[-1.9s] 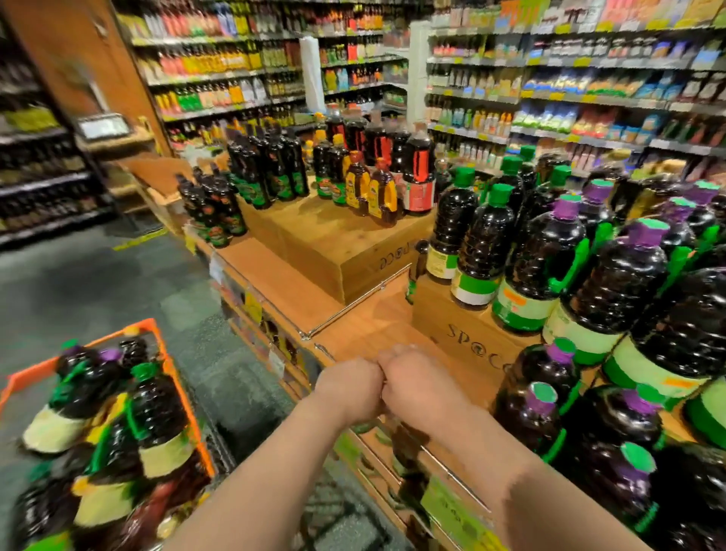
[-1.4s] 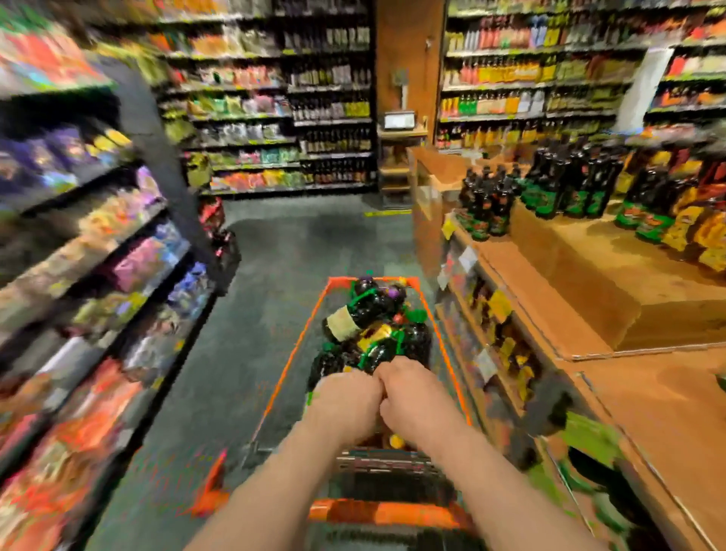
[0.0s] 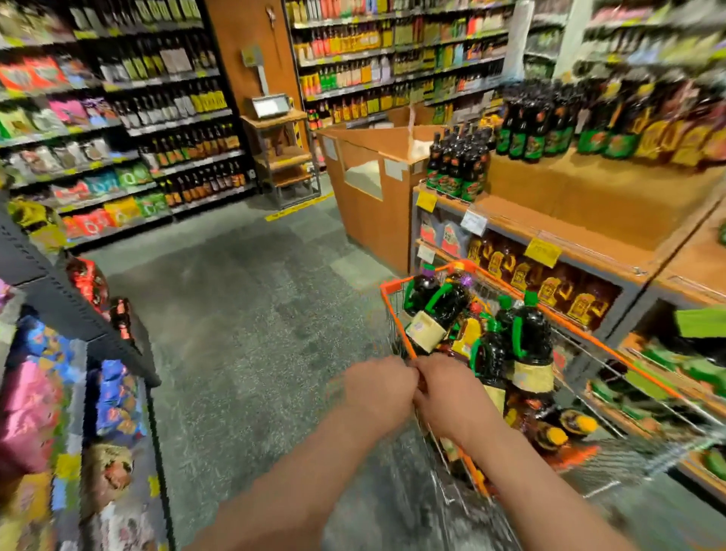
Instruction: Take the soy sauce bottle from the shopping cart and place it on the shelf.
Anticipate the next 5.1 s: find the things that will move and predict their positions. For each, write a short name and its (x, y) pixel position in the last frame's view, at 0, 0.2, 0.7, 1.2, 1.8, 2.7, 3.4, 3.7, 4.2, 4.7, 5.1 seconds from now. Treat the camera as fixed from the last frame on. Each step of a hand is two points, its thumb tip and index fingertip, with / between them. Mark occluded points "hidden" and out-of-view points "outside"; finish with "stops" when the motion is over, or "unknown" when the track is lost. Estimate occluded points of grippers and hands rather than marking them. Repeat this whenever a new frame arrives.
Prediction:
purple-capped soy sauce bottle: hidden hidden hidden hidden (446, 282) (454, 274) (483, 189) (507, 157) (564, 128) (620, 130) (697, 138)
left hand: (404, 386)/(402, 378) (399, 353)/(402, 349) (396, 253)/(400, 253) (416, 240)/(421, 244) (458, 258)/(469, 265) (463, 262)/(470, 268) (499, 163)/(507, 167) (531, 130)/(532, 130) (590, 94)/(587, 98) (648, 96)/(649, 104) outside
right hand: (416, 378)/(416, 379) (411, 348)/(413, 351) (406, 254)/(408, 256) (425, 247)/(428, 249) (432, 287)/(439, 298) (442, 283)/(444, 288) (497, 201)/(503, 203) (533, 160)/(534, 167) (595, 128)/(599, 131) (653, 135)/(656, 133) outside

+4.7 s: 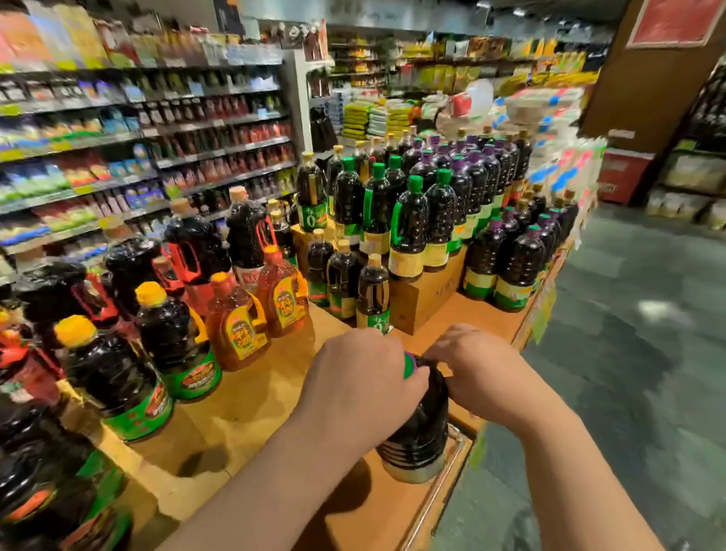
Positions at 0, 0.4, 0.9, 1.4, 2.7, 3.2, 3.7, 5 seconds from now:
purple-capped soy sauce bottle: (413, 423) (483, 336) (521, 298) (511, 291) (491, 253) (494, 251) hidden hidden
left hand: (441, 357)/(403, 352) (503, 279)/(469, 286) (540, 249)/(514, 255) (533, 244)/(508, 246) (493, 230)/(478, 237) (483, 228)/(478, 232) (477, 230)/(475, 231) outside
right hand: (439, 374)/(418, 364) (489, 301)/(479, 306) (536, 263)/(517, 276) (524, 262)/(507, 266) (492, 242)/(484, 246) (484, 230)/(478, 234) (482, 223)/(475, 227) outside

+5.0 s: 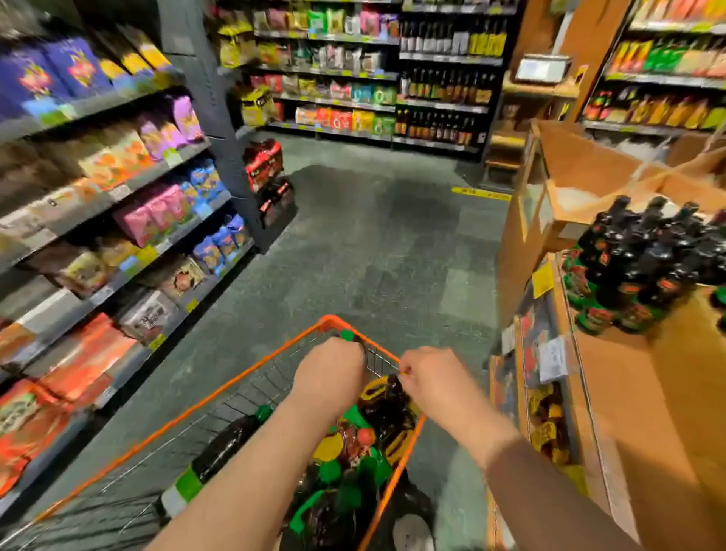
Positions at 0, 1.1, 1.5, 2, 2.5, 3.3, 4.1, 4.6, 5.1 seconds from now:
purple-capped soy sauce bottle: hidden (336, 339) (341, 347) (388, 342) outside hidden hidden hidden hidden
left hand: (355, 368)/(347, 360) (333, 346)/(334, 344) (326, 351)/(327, 349) (371, 339)/(373, 309) outside unknown
right hand: (404, 372)/(404, 374) (342, 332)/(340, 329) (341, 349)/(346, 340) (375, 319)/(389, 314) outside unknown

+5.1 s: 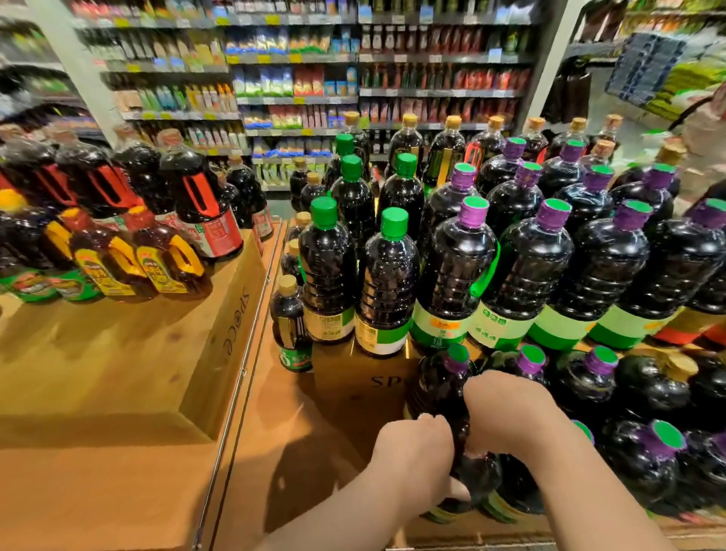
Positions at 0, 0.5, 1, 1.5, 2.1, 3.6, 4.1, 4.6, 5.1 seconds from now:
purple-capped soy sauce bottle: (467, 471) hidden hidden hidden hidden hidden (443, 473) stops
green-capped soy sauce bottle with handle: hidden hidden outside outside outside outside (349, 431) (374, 408) (373, 401)
left hand: (465, 481)/(433, 429) (261, 489)/(245, 515) outside unknown
right hand: (471, 428)/(484, 416) (202, 451)/(196, 443) unknown

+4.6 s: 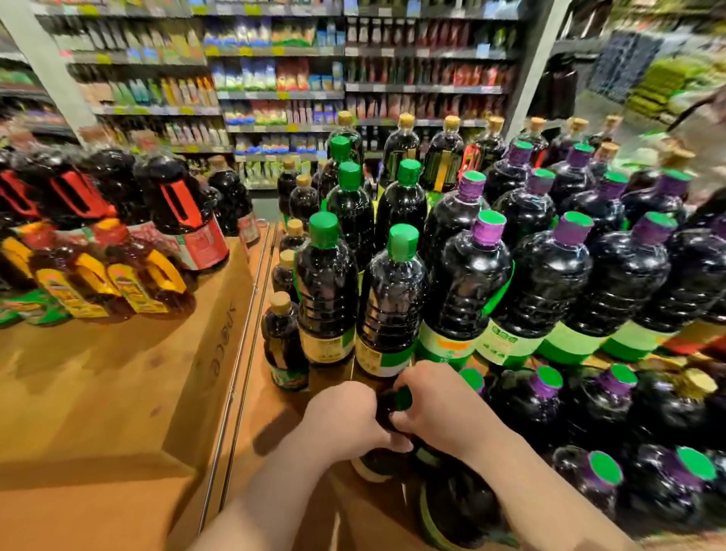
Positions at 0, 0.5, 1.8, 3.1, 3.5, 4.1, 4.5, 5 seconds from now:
green-capped soy sauce bottle with handle: (383, 443) (381, 431) (380, 448) (365, 471) (337, 474) (247, 422) (242, 381) (238, 384)
left hand: (410, 439)/(363, 423) (409, 433)/(387, 400) (368, 462)/(342, 405) (373, 474)/(338, 409) (360, 463)/(306, 427) (239, 427)/(240, 417) (265, 391)/(255, 392) (266, 406)/(263, 398)
right hand: (389, 409)/(395, 385) (378, 400)/(388, 377) (372, 401)/(380, 359) (338, 435)/(338, 410) (307, 437)/(321, 412) (244, 390)/(228, 376) (257, 363)/(237, 355) (260, 369)/(252, 332)

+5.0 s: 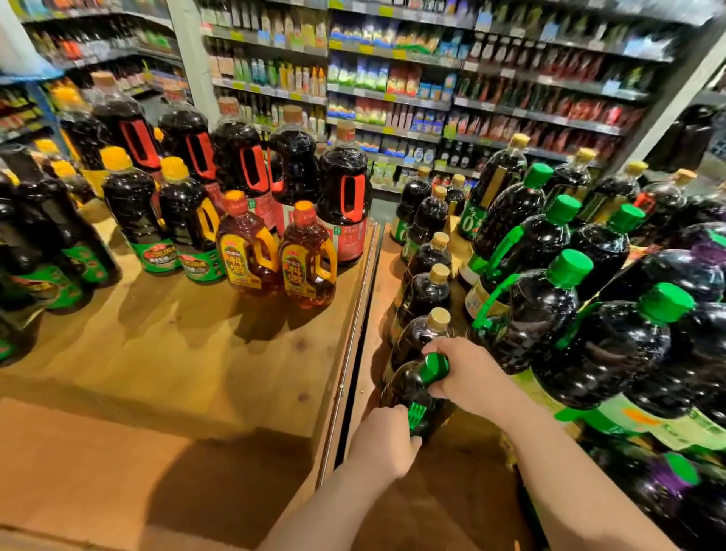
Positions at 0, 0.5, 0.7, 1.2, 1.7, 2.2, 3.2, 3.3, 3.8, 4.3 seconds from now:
left hand: (422, 427)/(412, 415) (401, 441)/(400, 422) (357, 480)/(351, 482) outside unknown
right hand: (432, 389)/(422, 347) (430, 413)/(423, 386) (380, 455)/(361, 430) unknown

